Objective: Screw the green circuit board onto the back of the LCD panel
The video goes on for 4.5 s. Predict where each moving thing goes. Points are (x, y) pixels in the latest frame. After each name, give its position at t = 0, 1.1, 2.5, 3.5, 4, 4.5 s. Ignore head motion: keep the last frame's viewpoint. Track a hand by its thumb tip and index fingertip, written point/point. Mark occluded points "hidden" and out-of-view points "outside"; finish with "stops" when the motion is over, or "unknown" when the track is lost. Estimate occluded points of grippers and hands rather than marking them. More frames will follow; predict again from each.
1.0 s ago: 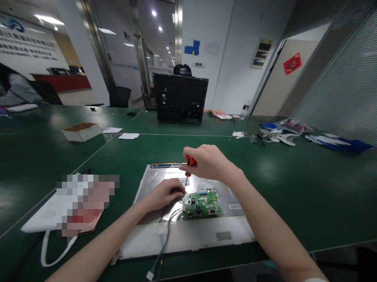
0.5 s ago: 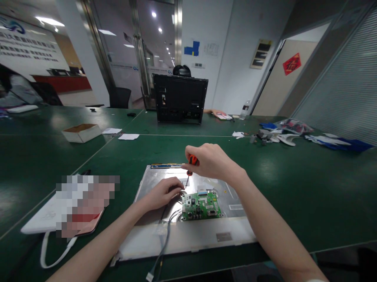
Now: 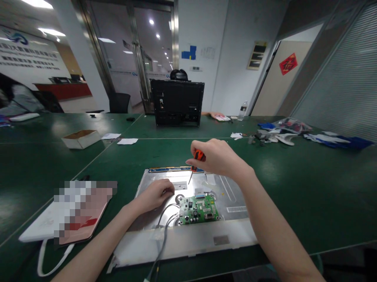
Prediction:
orange and black screwdriver: (196, 163) (198, 165) (190, 177) (184, 196) (180, 199) (185, 198)
left hand: (172, 193)/(174, 195) (177, 226)/(182, 232) (176, 226)/(184, 227) (177, 224)/(184, 222) (176, 224)/(184, 222) (175, 225)/(183, 226)
right hand: (189, 162)/(197, 156) (192, 165)/(198, 157) (184, 178)/(188, 170) (180, 203)/(178, 194) (179, 206)/(174, 198) (185, 202)/(179, 196)

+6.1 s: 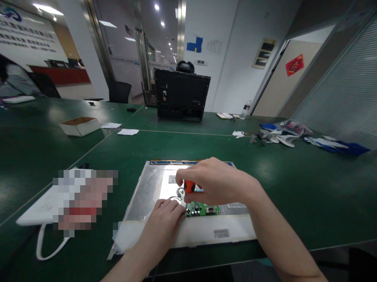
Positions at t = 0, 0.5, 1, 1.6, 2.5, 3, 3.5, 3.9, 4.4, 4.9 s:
right hand: (189, 198)/(182, 189) (189, 198)/(183, 189) (188, 201)/(181, 192) (185, 198)/(184, 192) (189, 201)/(190, 196) (189, 202)/(189, 197) (189, 201)/(189, 195) (183, 200)/(188, 191) stops

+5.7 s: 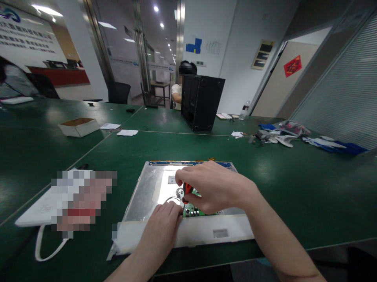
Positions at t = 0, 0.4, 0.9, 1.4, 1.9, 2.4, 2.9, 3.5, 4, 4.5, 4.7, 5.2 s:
right hand: (188, 198)/(184, 191) (183, 199)/(186, 192) (182, 199)/(183, 189) (180, 201)/(182, 192) (181, 200)/(180, 191) (186, 197)/(184, 193) (190, 202)/(187, 197) (190, 202)/(186, 197) (188, 205)/(185, 197) (183, 203)/(184, 196) (189, 200)/(186, 197) (187, 201)/(184, 195)

